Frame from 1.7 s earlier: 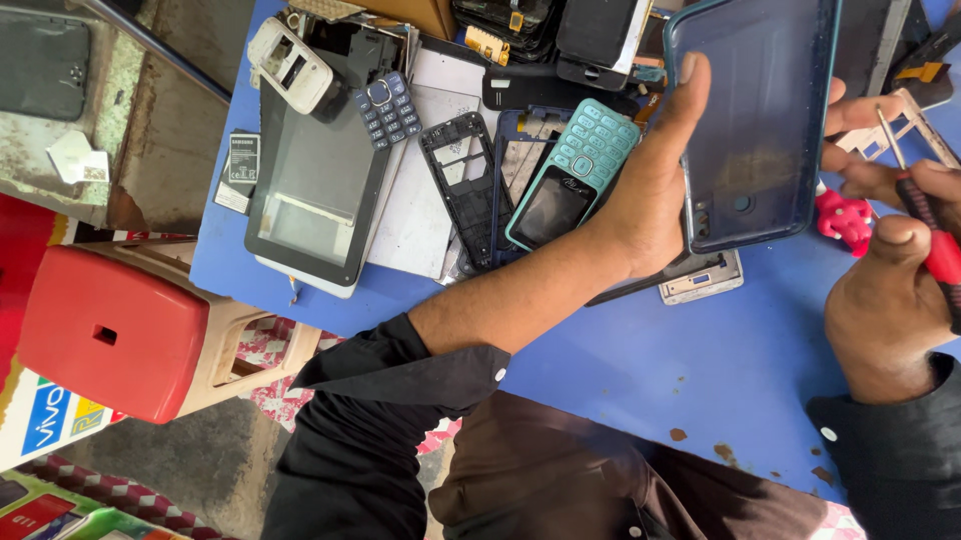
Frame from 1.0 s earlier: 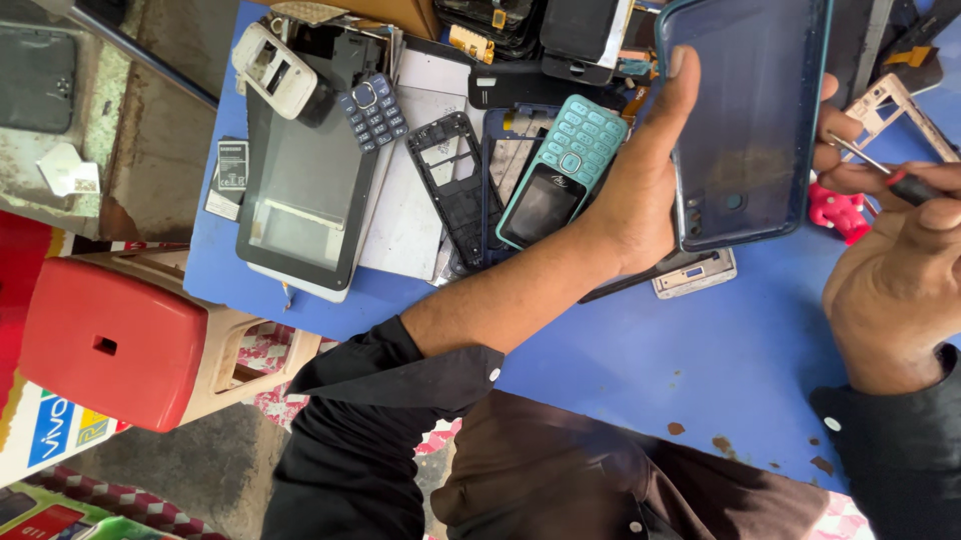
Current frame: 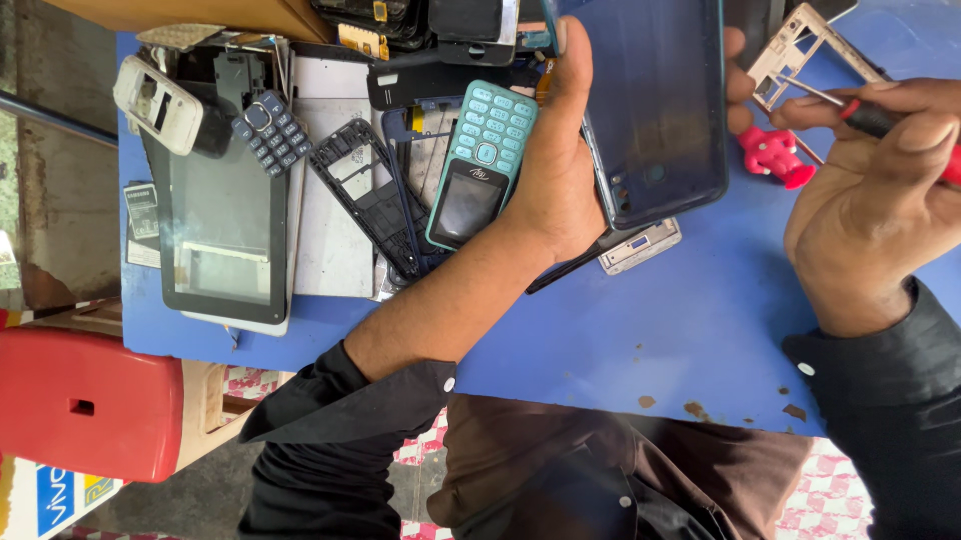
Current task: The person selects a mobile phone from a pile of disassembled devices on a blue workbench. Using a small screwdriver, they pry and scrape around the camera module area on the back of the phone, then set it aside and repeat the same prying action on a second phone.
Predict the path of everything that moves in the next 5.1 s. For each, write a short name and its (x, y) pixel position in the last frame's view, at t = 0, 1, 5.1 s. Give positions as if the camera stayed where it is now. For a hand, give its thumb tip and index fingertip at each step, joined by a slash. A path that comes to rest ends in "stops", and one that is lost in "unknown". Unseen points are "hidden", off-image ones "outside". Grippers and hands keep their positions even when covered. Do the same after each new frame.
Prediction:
red and black screwdriver: (886, 123) (911, 145) hidden
left hand: (554, 32)/(700, 55) (549, 34)/(706, 72) (82, 276)/(86, 257)
right hand: (928, 136)/(879, 110) (902, 129)/(882, 99) unknown

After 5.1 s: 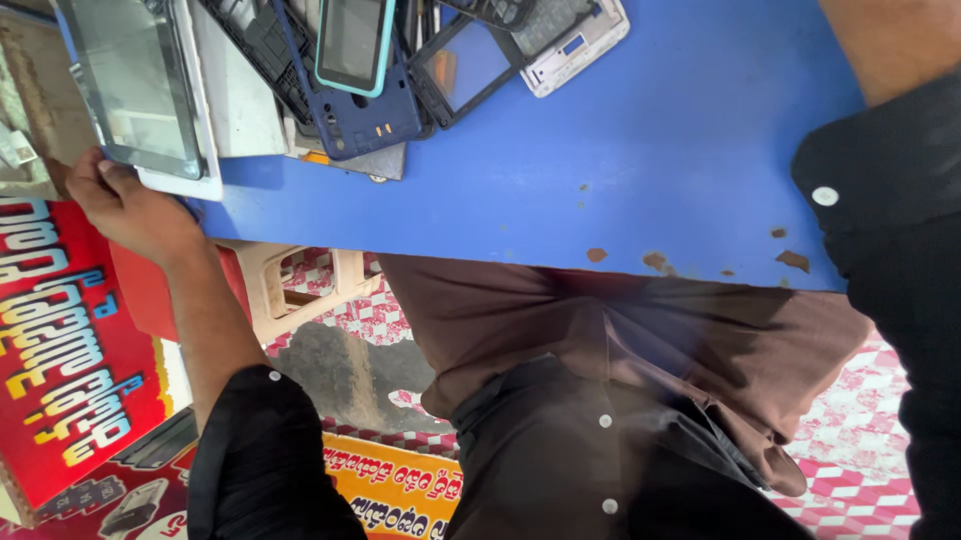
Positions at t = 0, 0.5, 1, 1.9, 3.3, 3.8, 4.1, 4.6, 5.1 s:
left hand: (97, 158)/(97, 141) (116, 157)/(105, 144) (102, 119)/(115, 133) (93, 122)/(133, 139) (120, 98)/(146, 119) unknown

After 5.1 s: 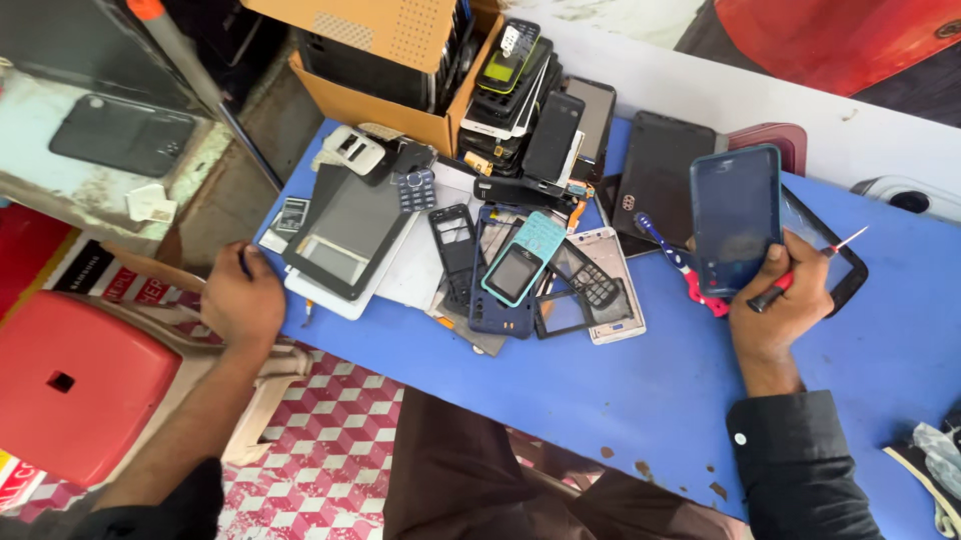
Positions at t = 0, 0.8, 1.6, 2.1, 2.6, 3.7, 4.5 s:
dark blue phone back cover: (737, 219) (725, 224) (689, 245) (689, 244) (688, 244) (570, 206) (563, 220)
red and black screwdriver: (799, 273) (791, 276) (748, 307) (745, 306) (743, 306) (677, 311) (608, 335)
left hand: (253, 249)/(247, 243) (240, 259)/(241, 253) (248, 264)/(240, 254) (227, 250)/(222, 236) (469, 280)/(462, 260) (504, 165)/(576, 161) (482, 182)/(582, 190)
right hand: (776, 243)/(782, 240) (772, 247)/(778, 236) (733, 282)/(732, 263) unknown

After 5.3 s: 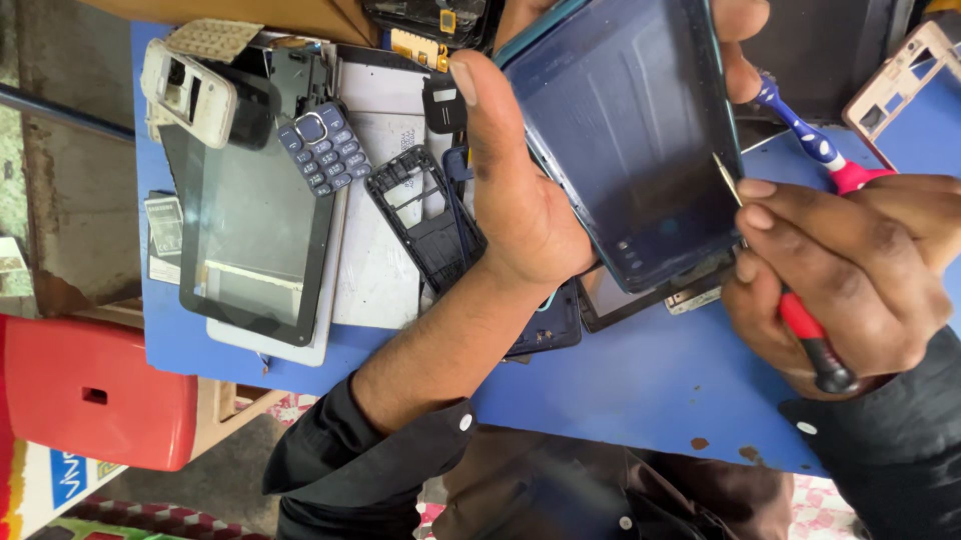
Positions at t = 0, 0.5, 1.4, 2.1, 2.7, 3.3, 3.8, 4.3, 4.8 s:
dark blue phone back cover: (623, 132) (630, 140) (629, 130) (640, 131) (620, 130) (617, 128) (635, 139) (648, 139) (651, 138)
red and black screwdriver: (781, 285) (776, 299) (750, 301) (741, 311) (755, 272) (766, 270) (781, 271) (780, 275) (763, 295)
left hand: (456, 80)/(657, 23) (472, 71)/(658, 34) (446, 66)/(616, 29) (456, 57)/(662, 27) (430, 62)/(649, 36) (438, 55)/(655, 30) (471, 62)/(659, 44) (509, 85)/(622, 45) (566, 110)/(525, 54)
right hand: (734, 251)/(727, 231) (749, 260)/(754, 260) (729, 260)/(738, 272) (724, 257)/(740, 291) (707, 253)/(717, 266) (737, 233)/(739, 246) (750, 243)/(756, 253) (744, 242)/(758, 255) (723, 257)/(728, 276)

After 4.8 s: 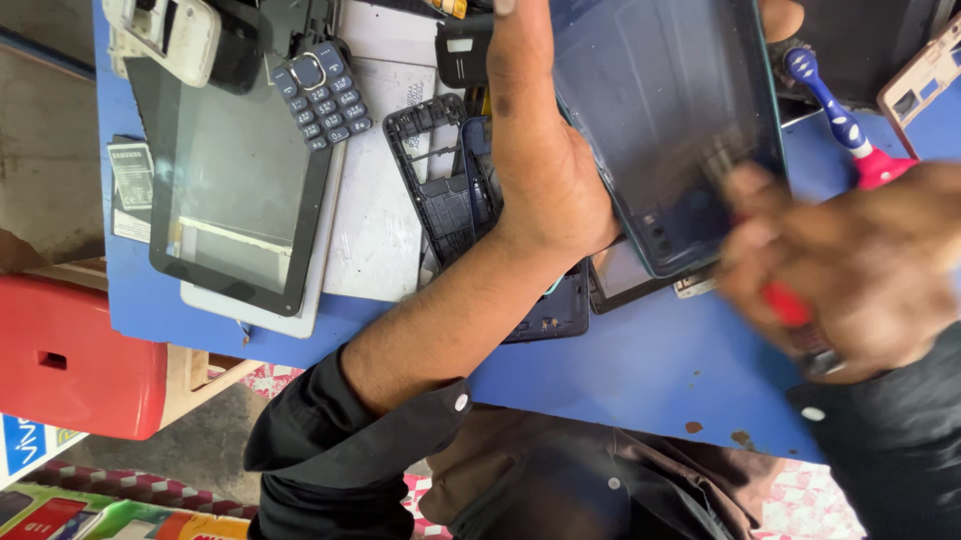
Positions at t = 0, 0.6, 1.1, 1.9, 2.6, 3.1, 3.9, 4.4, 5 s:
dark blue phone back cover: (671, 108) (677, 115) (666, 114) (641, 105) (629, 94) (630, 92) (634, 107) (653, 86) (639, 94)
red and black screwdriver: (772, 279) (788, 257) (803, 258) (773, 265) (781, 241) (780, 237) (761, 244) (728, 282) (749, 277)
left hand: (584, 71)/(543, 5) (571, 6)/(698, 42) (528, 0)/(694, 34) outside/(655, 6) (427, 3)/(655, 13) outside/(655, 6) (424, 16)/(655, 4) (447, 3)/outside outside
right hand: (733, 238)/(739, 258) (729, 239)/(744, 268) (736, 227)/(745, 234) (740, 209)/(749, 221) (723, 198)/(745, 221) (727, 185)/(748, 222) (714, 198)/(730, 229) (673, 236)/(692, 250) (699, 216)/(719, 247)

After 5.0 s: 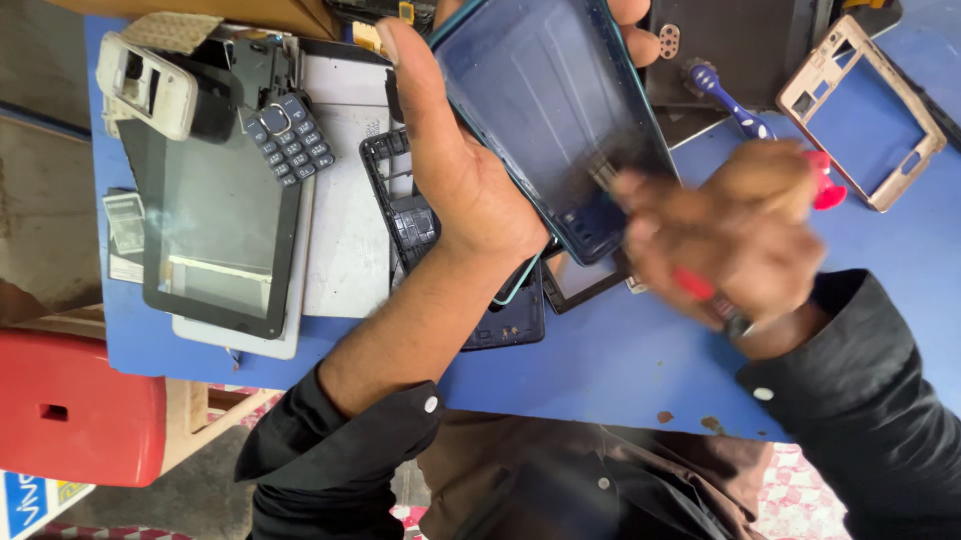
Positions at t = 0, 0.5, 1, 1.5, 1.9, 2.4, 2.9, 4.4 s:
dark blue phone back cover: (553, 114) (542, 115) (547, 120) (547, 119) (555, 110) (560, 115) (562, 119) (574, 126)
red and black screwdriver: (676, 264) (696, 244) (689, 245) (691, 249) (664, 279) (683, 267) (703, 255) (683, 271)
left hand: (373, 43)/(560, 32) (369, 34)/(557, 53) (380, 32)/(563, 42) (367, 27)/(563, 39) (396, 40)/(580, 43) (412, 40)/(587, 51) (411, 39)/(578, 72) (418, 43)/(598, 56)
right hand: (630, 215)/(646, 240) (650, 209)/(658, 234) (654, 211)/(669, 241) (653, 207)/(663, 242) (628, 244)/(630, 253) (633, 236)/(642, 233) (650, 232)/(658, 229) (633, 237)/(646, 249)

